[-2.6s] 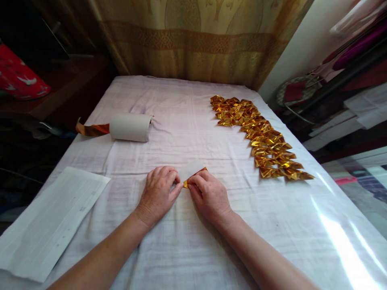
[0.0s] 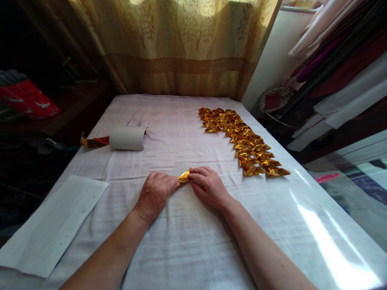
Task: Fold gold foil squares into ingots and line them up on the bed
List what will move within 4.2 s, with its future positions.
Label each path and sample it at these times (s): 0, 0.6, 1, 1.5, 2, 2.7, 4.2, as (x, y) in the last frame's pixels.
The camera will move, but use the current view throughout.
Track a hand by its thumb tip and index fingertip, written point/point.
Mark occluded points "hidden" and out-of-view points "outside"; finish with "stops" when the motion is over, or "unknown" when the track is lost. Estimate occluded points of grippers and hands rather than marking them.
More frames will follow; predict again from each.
gold foil sheet: (184, 177) (175, 187) stops
left hand: (179, 184)/(177, 185) (170, 202)/(176, 193) (174, 209)/(180, 194) (175, 208)/(180, 195) (176, 208)/(182, 195) (177, 209)/(182, 196) (166, 196)/(170, 188)
right hand: (194, 181)/(186, 177) (185, 195)/(182, 196) (187, 190)/(186, 191) (186, 186)/(187, 188) (185, 186)/(188, 189) (184, 187)/(187, 187) (183, 199)/(179, 191)

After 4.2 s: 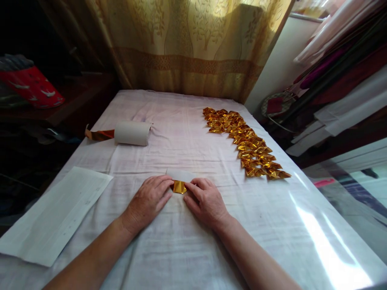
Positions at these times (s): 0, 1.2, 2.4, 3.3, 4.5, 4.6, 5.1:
left hand: (170, 192)/(174, 184) (172, 189)/(171, 190) (170, 188)/(174, 185) (164, 191)/(168, 185) (182, 193)/(185, 196) (178, 193)/(183, 195) (171, 189)/(175, 189)
right hand: (187, 195)/(183, 187) (188, 186)/(188, 188) (183, 199)/(183, 179) (189, 201)/(189, 181) (198, 194)/(187, 187) (196, 195)/(187, 192) (193, 195)/(183, 189)

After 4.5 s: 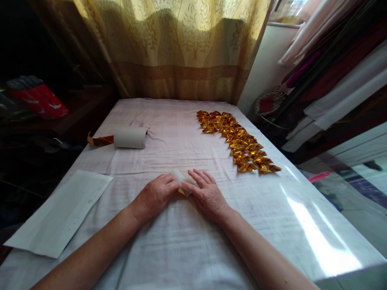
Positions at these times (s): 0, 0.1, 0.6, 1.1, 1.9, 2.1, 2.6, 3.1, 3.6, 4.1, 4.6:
gold foil sheet: (180, 183) (179, 183) (173, 180) (174, 182) (171, 184) (171, 185) (172, 186) (175, 185) (176, 182) (171, 182) (171, 181)
left hand: (176, 189)/(179, 192) (173, 189)/(178, 192) (166, 186)/(170, 187) (172, 193)/(170, 193) (175, 193)/(170, 194) (176, 194)/(170, 194) (176, 192)/(170, 193) (173, 196)/(169, 194) (162, 189)/(169, 191) (164, 190)/(168, 191) (172, 202)/(175, 189)
right hand: (193, 191)/(182, 185) (190, 191)/(182, 189) (188, 191)/(178, 186) (180, 192)/(177, 194) (177, 188)/(177, 187) (176, 189)/(177, 188) (178, 184)/(178, 183) (187, 173)/(179, 169) (189, 179)/(179, 177) (181, 191)/(177, 191) (182, 184)/(181, 186)

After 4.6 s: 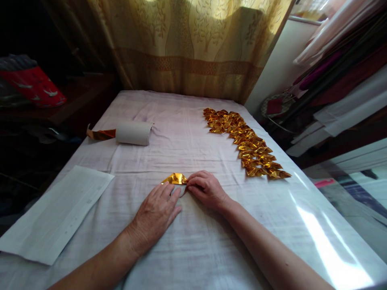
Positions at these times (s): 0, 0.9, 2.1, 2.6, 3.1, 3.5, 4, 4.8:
left hand: (177, 205)/(181, 191) (178, 206)/(184, 191) (164, 188)/(167, 178) (167, 188)/(171, 185) (167, 185)/(167, 186) (167, 182)/(167, 181) (166, 181)/(169, 180) (176, 193)/(181, 179)
right hand: (189, 186)/(187, 188) (186, 187)/(187, 186) (180, 197)/(180, 187) (180, 193)/(180, 188) (184, 188)/(181, 187) (185, 182)/(185, 185) (186, 180)/(183, 177) (180, 197)/(181, 177)

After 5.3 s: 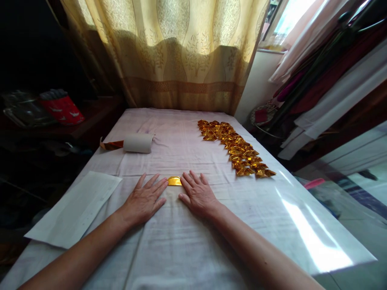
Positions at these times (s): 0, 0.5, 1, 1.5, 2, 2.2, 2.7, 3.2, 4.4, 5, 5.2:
gold foil sheet: (174, 181) (172, 182) (174, 182) (176, 180) (180, 170) (180, 167) (181, 165) (183, 165) (214, 143) stops
left hand: (164, 199)/(169, 184) (168, 195)/(170, 185) (168, 184)/(166, 185) (168, 180)/(166, 184) (169, 173)/(167, 178) (170, 169)/(168, 175) (173, 168)/(172, 170) (175, 169)/(174, 171) (176, 164)/(174, 171) (173, 162)/(173, 169) (160, 153)/(160, 153)
right hand: (178, 194)/(179, 178) (174, 193)/(174, 178) (182, 188)/(180, 182) (185, 182)/(182, 181) (190, 170)/(185, 167) (189, 165)/(185, 164) (190, 164)/(186, 164) (192, 165)/(188, 166) (219, 140)/(218, 142) (198, 158)/(195, 159) (198, 158)/(195, 158)

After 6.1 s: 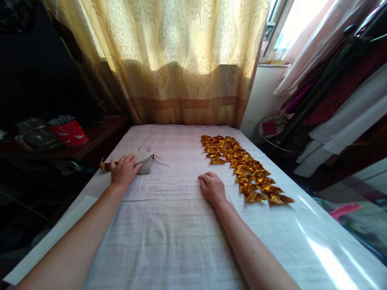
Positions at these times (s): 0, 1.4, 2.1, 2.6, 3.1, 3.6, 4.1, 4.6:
gold foil sheet: (138, 163) (173, 194) (175, 202) (174, 200) (176, 200) stops
left hand: (139, 163)/(139, 158) (173, 212)/(174, 197) (170, 196)/(170, 189) (168, 194)/(166, 194) (171, 191)/(168, 195) (169, 188)/(168, 186) (169, 189)/(168, 188) (169, 189)/(168, 190)
right hand: (202, 179)/(198, 179) (182, 207)/(180, 205) (184, 194)/(183, 192) (183, 191)/(183, 192) (184, 192)/(183, 193) (186, 191)/(185, 193) stops

